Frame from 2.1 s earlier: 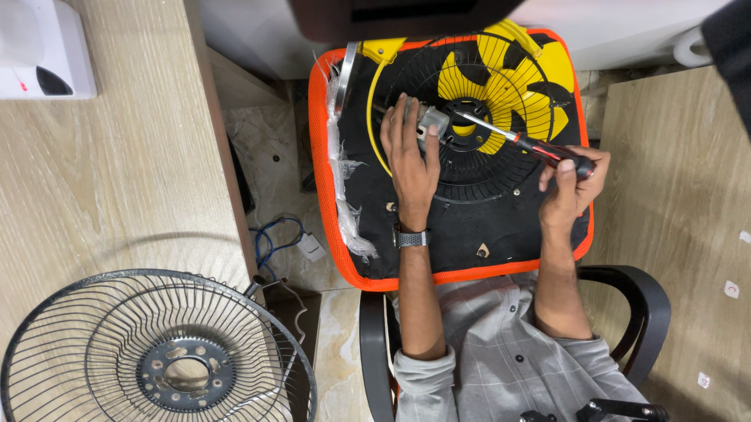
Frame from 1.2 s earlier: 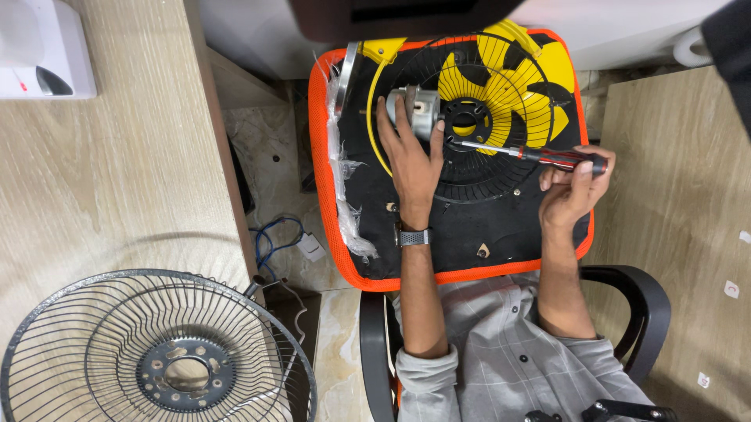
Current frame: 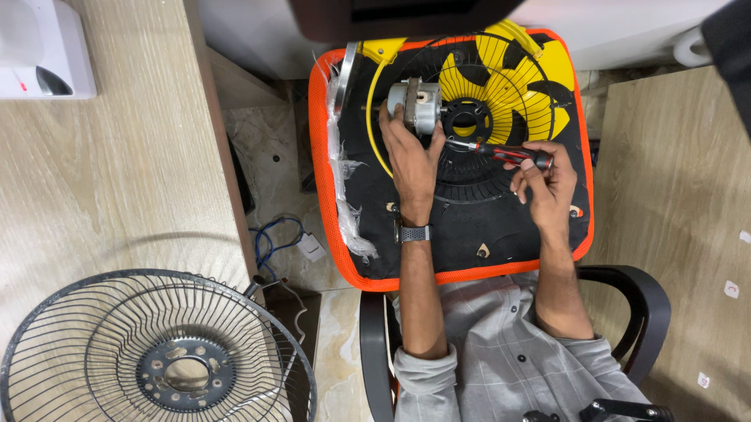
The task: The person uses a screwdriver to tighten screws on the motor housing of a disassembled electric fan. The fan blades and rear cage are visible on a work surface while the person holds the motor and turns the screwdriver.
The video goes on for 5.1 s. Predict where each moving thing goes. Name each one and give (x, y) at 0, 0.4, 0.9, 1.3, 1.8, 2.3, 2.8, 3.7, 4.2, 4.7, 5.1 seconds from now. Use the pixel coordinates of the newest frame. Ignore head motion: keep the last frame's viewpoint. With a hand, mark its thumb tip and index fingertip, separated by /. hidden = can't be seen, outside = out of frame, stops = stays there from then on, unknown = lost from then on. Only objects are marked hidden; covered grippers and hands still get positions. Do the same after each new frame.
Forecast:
left hand: (442, 126)/(401, 111) (443, 128)/(403, 107) (444, 132)/(402, 108) (443, 133)/(402, 107) (441, 130)/(412, 93) (441, 127)/(410, 94) (441, 127)/(410, 94) (441, 128)/(411, 94) (442, 128)/(411, 94) (444, 129)/(413, 94) (452, 130)/(419, 95)
right hand: (528, 159)/(528, 147) (524, 160)/(525, 147) (526, 161)/(538, 145) (531, 153)/(537, 135) (533, 158)/(534, 140) (534, 157)/(538, 137) (532, 163)/(538, 140) (532, 155)/(533, 134) (525, 166)/(535, 143) (531, 163)/(539, 141) (538, 160)/(544, 139)

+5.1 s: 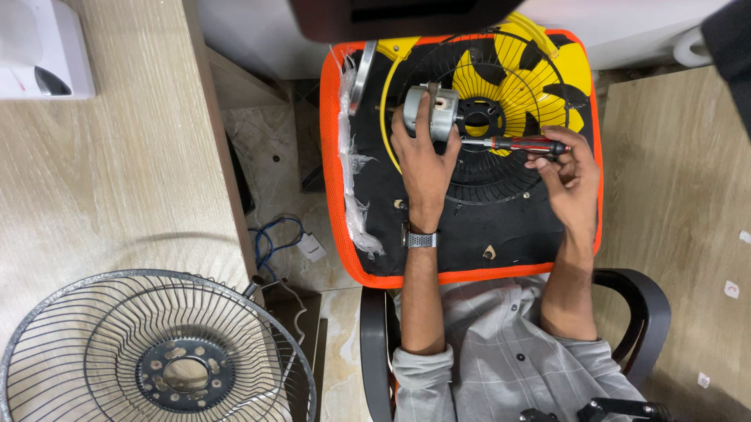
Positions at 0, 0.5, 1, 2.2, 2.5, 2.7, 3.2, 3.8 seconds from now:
left hand: (457, 131)/(425, 96) (463, 128)/(432, 95) (465, 128)/(433, 95) (432, 138)/(418, 126) (441, 143)/(424, 139) (438, 144)/(423, 138) stops
right hand: (543, 161)/(549, 140) (553, 159)/(559, 140) (556, 158)/(559, 142) (548, 161)/(558, 138) (554, 160)/(559, 136) (559, 156)/(564, 135) (556, 158)/(567, 135) (552, 161)/(561, 138)

